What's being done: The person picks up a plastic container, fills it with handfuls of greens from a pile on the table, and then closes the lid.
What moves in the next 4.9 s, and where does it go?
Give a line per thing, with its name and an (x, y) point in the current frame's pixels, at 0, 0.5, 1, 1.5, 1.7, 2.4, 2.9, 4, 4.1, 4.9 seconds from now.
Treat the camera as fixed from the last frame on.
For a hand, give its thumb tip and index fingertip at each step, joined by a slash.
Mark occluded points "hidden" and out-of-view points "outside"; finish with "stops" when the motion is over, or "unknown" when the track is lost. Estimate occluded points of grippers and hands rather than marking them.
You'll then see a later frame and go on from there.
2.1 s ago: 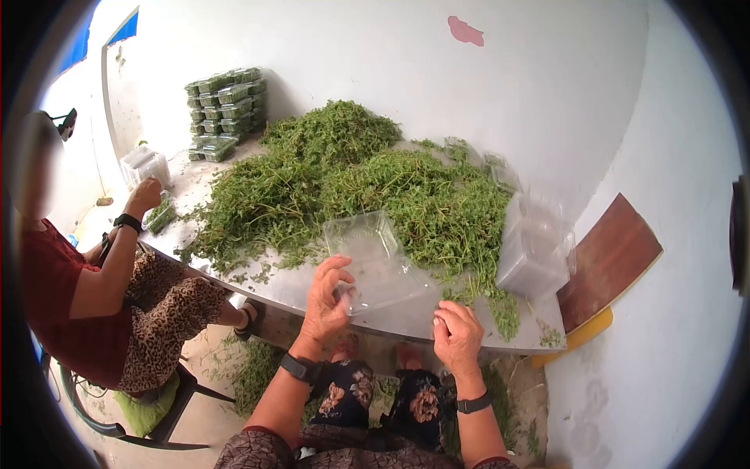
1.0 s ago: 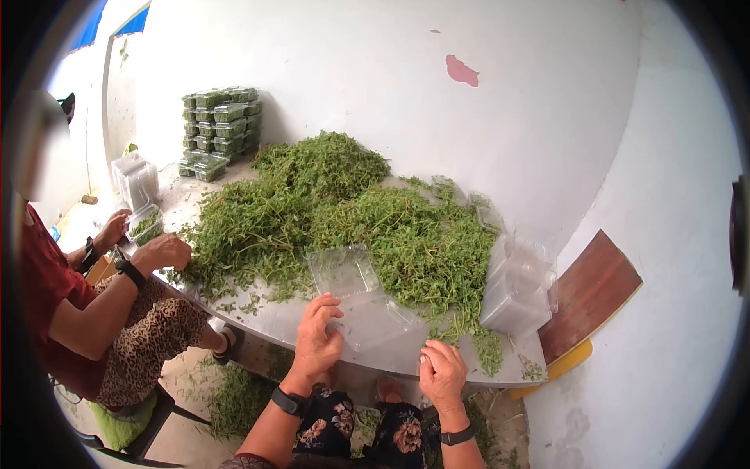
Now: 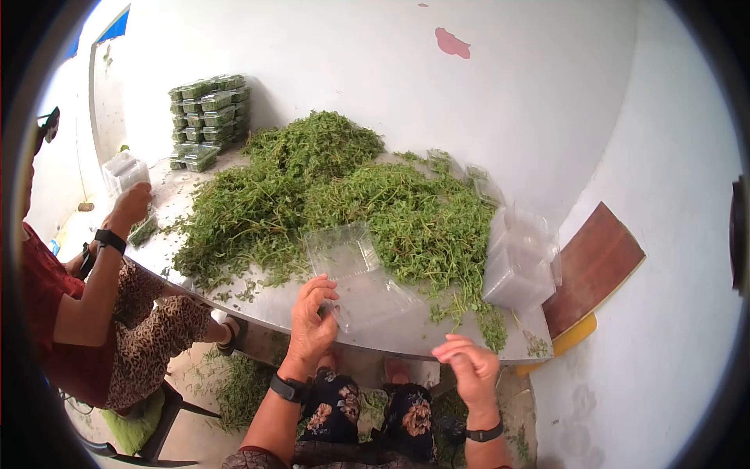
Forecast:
right hand: (453, 351)/(443, 359) (660, 374)/(594, 423) unknown

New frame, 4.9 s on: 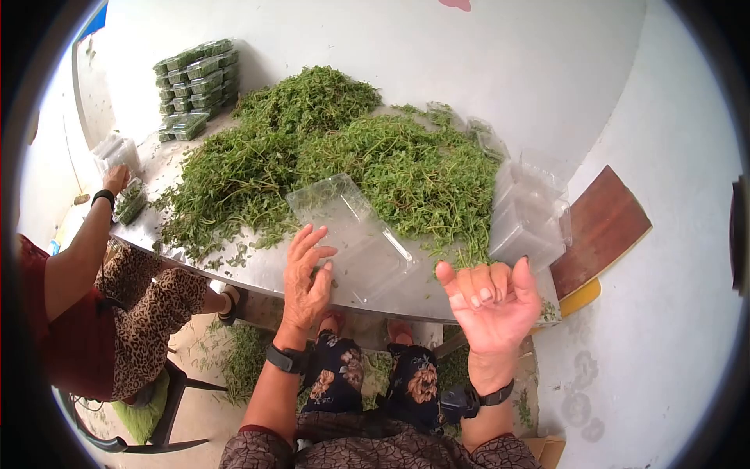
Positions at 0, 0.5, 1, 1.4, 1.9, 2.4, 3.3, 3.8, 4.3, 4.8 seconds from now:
left hand: (324, 269)/(333, 255) (333, 266)/(335, 251) (401, 317)/(415, 288) (403, 322)/(420, 300) (406, 326)/(420, 311) (413, 331)/(417, 312) (387, 311)/(401, 316) (378, 335)/(384, 332) (352, 314)/(354, 294) (367, 327)/(368, 343)
right hand: (524, 254)/(504, 303) (517, 262)/(494, 319) (514, 296)/(474, 360) (510, 309)/(467, 368) (501, 319)/(462, 373) (503, 304)/(472, 362) (503, 298)/(475, 349) (503, 298)/(478, 344) (500, 296)/(478, 337) (503, 292)/(479, 330)

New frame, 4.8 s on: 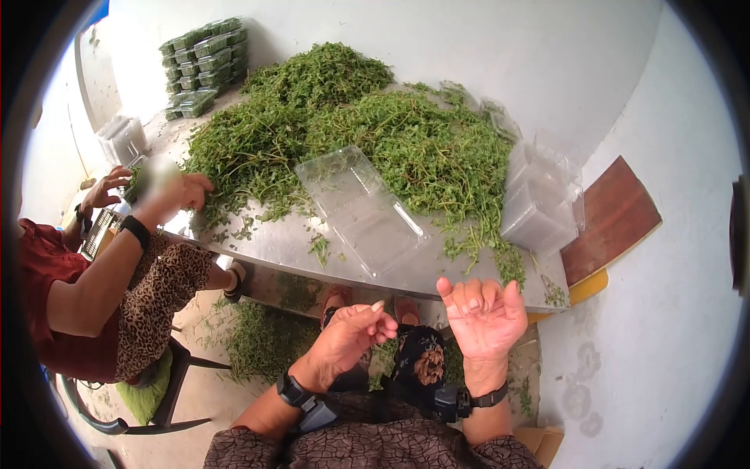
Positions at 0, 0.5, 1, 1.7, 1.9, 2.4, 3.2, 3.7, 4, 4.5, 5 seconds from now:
left hand: (375, 308)/(375, 323) (418, 292)/(434, 274) (410, 291)/(430, 278) (383, 287)/(404, 278) (404, 305)/(427, 286) (412, 317)/(433, 299) (429, 324)/(447, 306) (433, 324)/(453, 303) (434, 334)/(452, 316) (433, 348)/(450, 335) (439, 347)/(447, 335)
right hand: (517, 275)/(491, 313) (511, 289)/(477, 339) (496, 304)/(456, 348) (456, 299)/(442, 282) (443, 301)/(428, 275) (444, 301)/(426, 284) (474, 297)/(436, 297) (453, 320)/(408, 278) (443, 325)/(409, 281) (438, 347)/(406, 292) (447, 348)/(402, 297)

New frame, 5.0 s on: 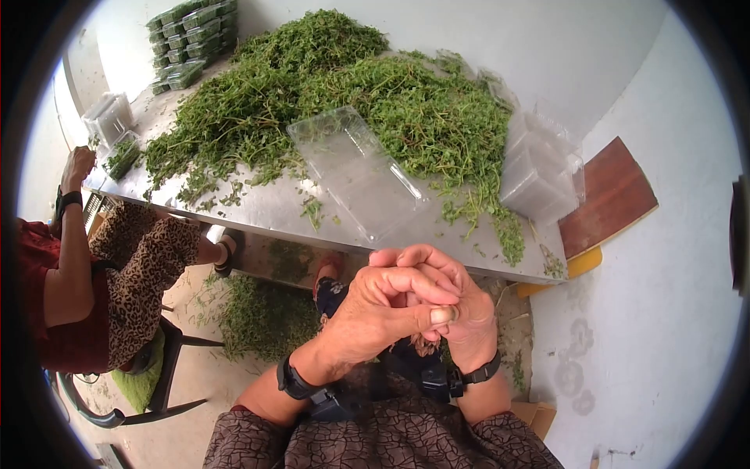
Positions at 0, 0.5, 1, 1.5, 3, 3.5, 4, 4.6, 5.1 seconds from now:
left hand: (445, 313)/(454, 300) (440, 300)/(452, 282) (430, 290)/(443, 290) (444, 305)/(446, 292) (447, 312)/(448, 299) (441, 317)/(442, 302) (430, 299)/(434, 291) (370, 253)/(373, 247) (367, 241)/(365, 208)
right hand: (456, 313)/(404, 258) (462, 289)/(390, 248) (478, 291)/(394, 244) (467, 303)/(393, 253) (456, 315)/(394, 255) (445, 321)/(392, 256) (456, 299)/(387, 250) (436, 258)/(419, 261) (433, 256)/(414, 270)

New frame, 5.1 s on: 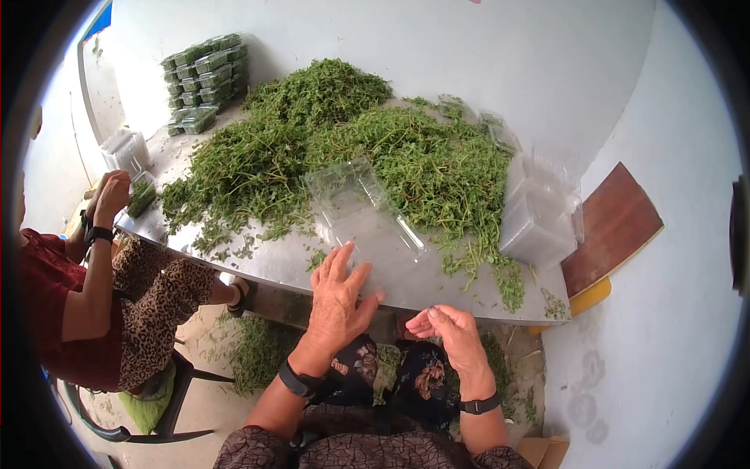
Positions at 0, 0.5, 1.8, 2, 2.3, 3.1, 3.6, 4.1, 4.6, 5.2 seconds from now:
clear plastic clamshell container: (361, 218) (361, 227) (342, 217) (332, 213) (322, 215) (317, 213) (335, 223) (345, 221) stops
left hand: (369, 295)/(367, 265) (316, 287)/(333, 270) (404, 311)/(411, 292) (379, 299)/(378, 290) (383, 282)/(380, 279) (319, 259)/(325, 241) (304, 258)/(316, 248) (371, 282)/(390, 266) (413, 289)/(422, 281) (414, 288)/(421, 279)
right hand: (431, 309)/(414, 321) (425, 315)/(412, 325) (437, 279)/(431, 285) (435, 280)/(431, 285) (434, 280)/(430, 286) (433, 283)/(431, 290) stops

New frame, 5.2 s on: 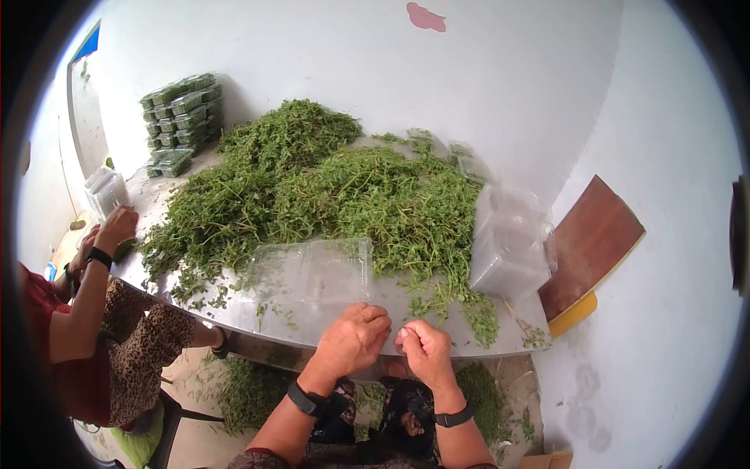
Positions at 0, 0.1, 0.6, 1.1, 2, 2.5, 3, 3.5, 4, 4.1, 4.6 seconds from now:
leafy green sprig: (482, 320) (482, 320) (482, 320) (482, 320) (481, 321) (430, 297) stops
right hand: (400, 331)/(402, 334) (400, 332)/(402, 334) (399, 335)/(401, 336) (476, 309)/(493, 290) (501, 299)/(520, 287) (430, 316)/(435, 298) (433, 318)/(442, 302) stops

